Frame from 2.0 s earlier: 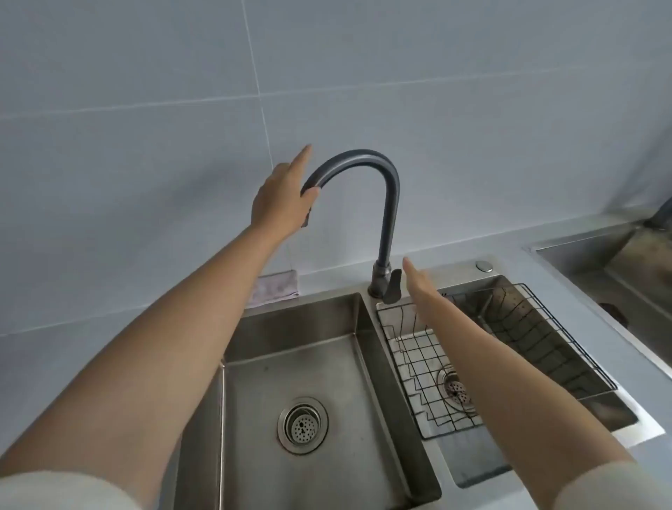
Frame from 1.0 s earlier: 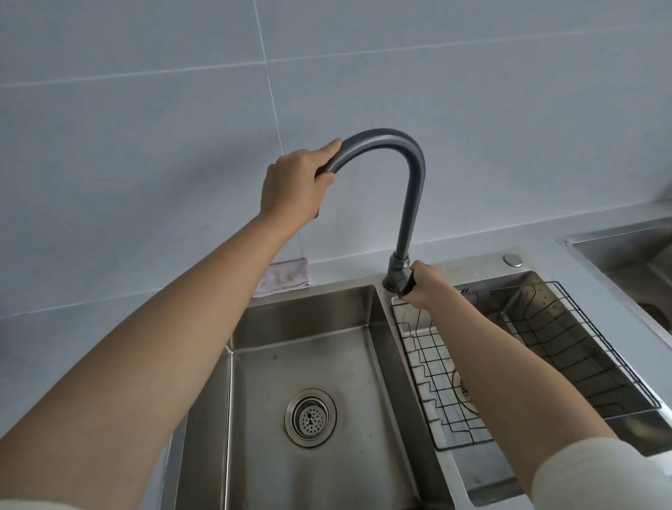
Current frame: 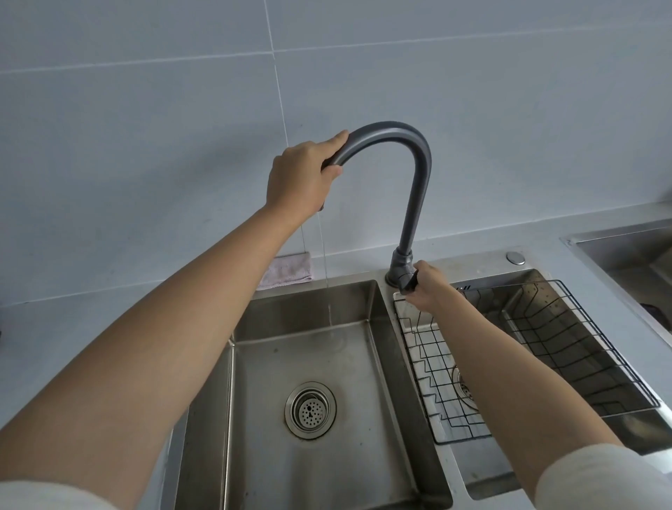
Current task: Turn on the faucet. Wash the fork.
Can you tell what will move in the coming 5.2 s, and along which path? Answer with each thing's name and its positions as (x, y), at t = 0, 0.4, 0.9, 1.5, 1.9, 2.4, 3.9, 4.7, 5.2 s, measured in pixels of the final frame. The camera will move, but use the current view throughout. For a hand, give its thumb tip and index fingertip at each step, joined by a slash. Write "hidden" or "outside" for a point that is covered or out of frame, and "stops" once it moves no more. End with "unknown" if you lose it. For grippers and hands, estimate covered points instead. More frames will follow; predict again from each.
long twisted metal bar spoon with fork end: hidden hidden hidden (109, 459) (118, 442) (122, 440) (229, 293) (243, 271) (255, 253)
left hand: (337, 160)/(343, 121) (342, 176)/(337, 126) (233, 274)/(207, 228) (78, 438)/(39, 418) (124, 454)/(107, 455) (126, 480)/(120, 459) (219, 304)/(214, 308) (229, 281)/(229, 286) (218, 279)/(233, 271)
right hand: (414, 266)/(407, 271) (402, 252)/(417, 257) (295, 271)/(326, 220) (124, 384)/(141, 329) (133, 407)/(150, 398) (134, 426)/(125, 436) (319, 257)/(310, 263) (318, 244)/(314, 244) (306, 244)/(304, 240)

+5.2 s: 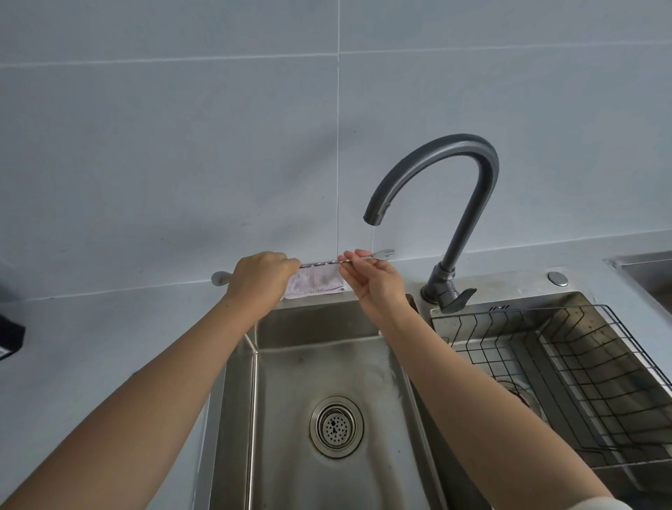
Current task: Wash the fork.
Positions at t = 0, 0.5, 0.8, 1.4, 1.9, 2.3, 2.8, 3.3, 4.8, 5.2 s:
long twisted metal bar spoon with fork end: (304, 266) (320, 264) (310, 266) (299, 274) (293, 276) (289, 278) (286, 280) (295, 275) (329, 260) (326, 248)
left hand: (260, 290)/(279, 283) (288, 273)/(299, 274) (252, 308)/(273, 293) (252, 317)/(265, 305) (253, 297)/(259, 296) (256, 286)/(261, 293) (247, 311)/(259, 305) (256, 309)/(268, 295) (285, 292)/(301, 281) (273, 281)/(294, 270)
right hand: (353, 257)/(353, 253) (351, 258)/(354, 256) (373, 253)/(356, 259) (353, 256)/(349, 260) (369, 251)/(356, 258) (369, 250)/(364, 260) (368, 247)/(359, 256) (353, 255)/(359, 253) (361, 247)/(359, 248) (382, 244)/(392, 243)

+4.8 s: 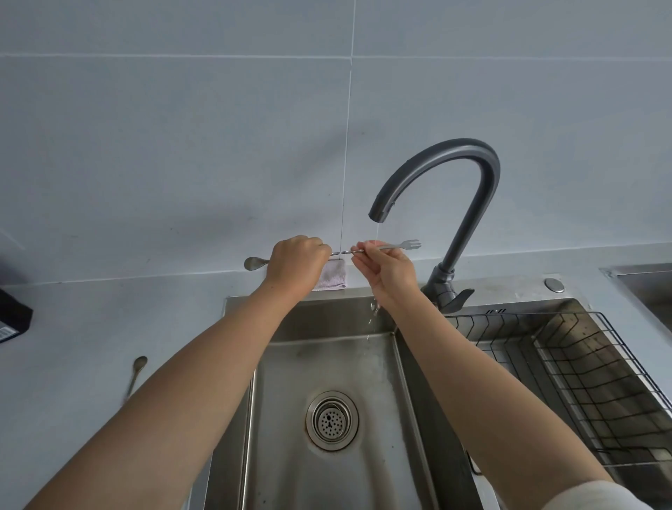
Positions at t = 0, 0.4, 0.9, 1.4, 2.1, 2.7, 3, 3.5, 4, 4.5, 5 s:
long twisted metal bar spoon with fork end: (334, 253) (331, 242) (334, 235) (356, 214) (389, 215) (389, 217) (384, 221) (373, 237) (372, 249) (370, 255) (366, 265)
left hand: (289, 283)/(306, 273) (278, 273)/(300, 262) (289, 258)/(307, 251) (343, 223)/(351, 211) (364, 259)/(362, 257) (372, 253)/(375, 254) (370, 261)/(374, 269) (358, 281)/(362, 283) (358, 292)/(355, 299) (357, 298)/(355, 304) (346, 302)/(349, 307)
right hand: (364, 243)/(363, 244) (385, 242)/(394, 241) (369, 254)/(370, 267) (360, 253)/(361, 254) (369, 237)/(364, 246) (380, 228)/(374, 233) (375, 235)/(371, 230) (368, 233)/(365, 232) (370, 235)/(367, 242) (369, 238)/(368, 242) (371, 230)/(376, 242)

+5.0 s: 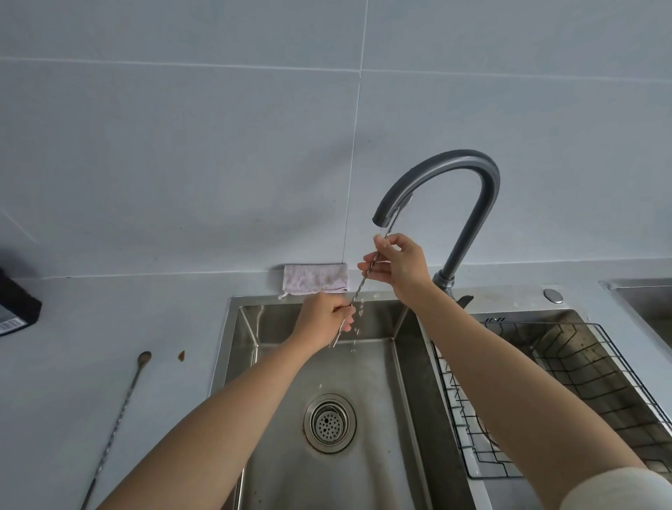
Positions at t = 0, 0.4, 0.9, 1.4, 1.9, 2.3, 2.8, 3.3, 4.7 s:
long twisted metal bar spoon with fork end: (369, 269) (363, 275) (355, 294) (346, 311) (341, 313) (339, 312) (335, 312) (331, 314) (340, 305)
left hand: (348, 304)/(350, 310) (345, 318)/(346, 321) (335, 341)/(337, 345) (328, 356)/(330, 362) (321, 357)/(323, 365) (320, 355)/(321, 368) (313, 354)/(313, 366) (311, 353)/(308, 368) (319, 351)/(313, 357)
right hand: (374, 235)/(378, 247) (370, 244)/(364, 247) (366, 252)/(360, 253) (363, 260)/(361, 254) (363, 254)/(365, 249) (370, 242)/(361, 248) (378, 240)/(366, 246) (371, 243)/(360, 249) (364, 248)/(359, 249)

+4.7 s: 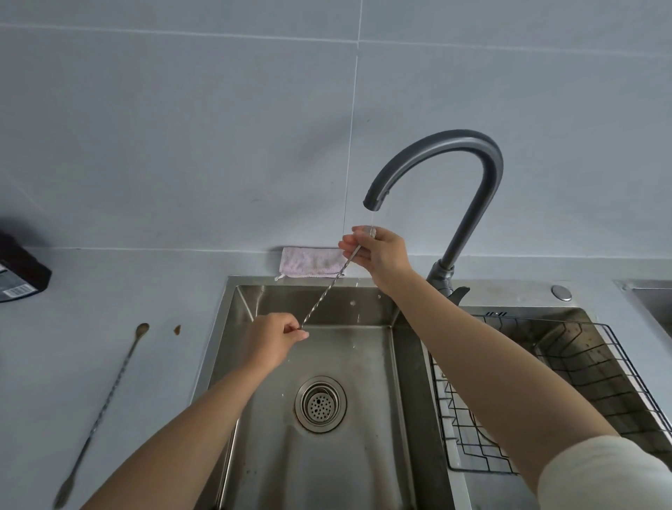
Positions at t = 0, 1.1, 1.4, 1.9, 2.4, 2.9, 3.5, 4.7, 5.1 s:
long twisted metal bar spoon with fork end: (329, 289) (324, 296) (330, 282) (337, 278) (334, 275) (336, 282) (329, 292) (354, 293) (368, 316)
left hand: (307, 333)/(298, 339) (305, 334)/(295, 341) (309, 324)/(297, 329) (323, 314)/(315, 321) (318, 312)/(314, 318) (315, 327)/(316, 322) (310, 338)/(310, 342) (348, 316)/(349, 317) (366, 357)/(364, 360)
right hand: (356, 232)/(351, 233) (360, 223)/(363, 240) (374, 214)/(356, 219) (349, 237)/(344, 228) (357, 221)/(350, 238) (364, 219)/(358, 232) (365, 219)/(361, 228) (358, 258)/(356, 248) (368, 314)/(366, 312)

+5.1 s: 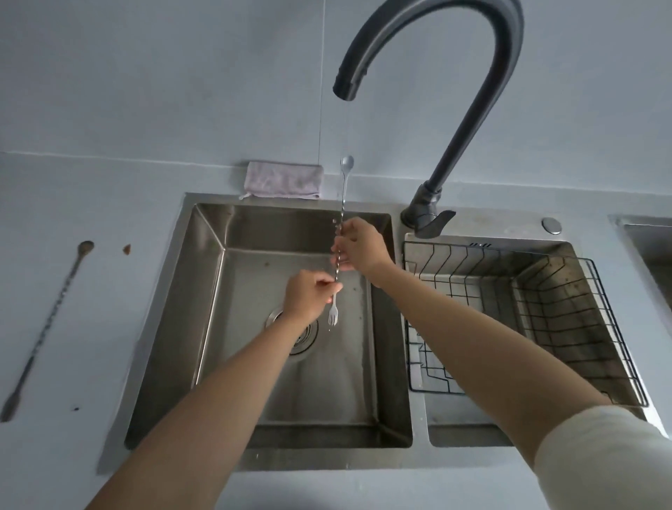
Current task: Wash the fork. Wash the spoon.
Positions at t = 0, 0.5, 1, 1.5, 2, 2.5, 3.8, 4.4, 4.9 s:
long twisted metal bar spoon with fork end: (339, 242) (350, 331) (355, 354) (354, 356) (348, 363) stops
long twisted metal bar spoon with fork end: (49, 323) (49, 323) (49, 323) (49, 323) (49, 323) (49, 323) (109, 276) (250, 244) (243, 190)
left hand: (337, 285)/(335, 289) (342, 358)/(343, 363) (347, 372)/(347, 375) (338, 365)/(334, 365) (242, 345)/(232, 335) (46, 319)/(35, 312) (100, 276)/(108, 280) (242, 247)/(243, 259) (224, 187)/(223, 196)
right hand: (341, 241)/(338, 238) (355, 322)/(350, 324) (363, 337)/(362, 336) (358, 323)/(360, 321) (272, 308)/(296, 265) (88, 293)/(101, 241) (120, 256)/(112, 254) (278, 242)/(269, 231) (344, 171)/(326, 179)

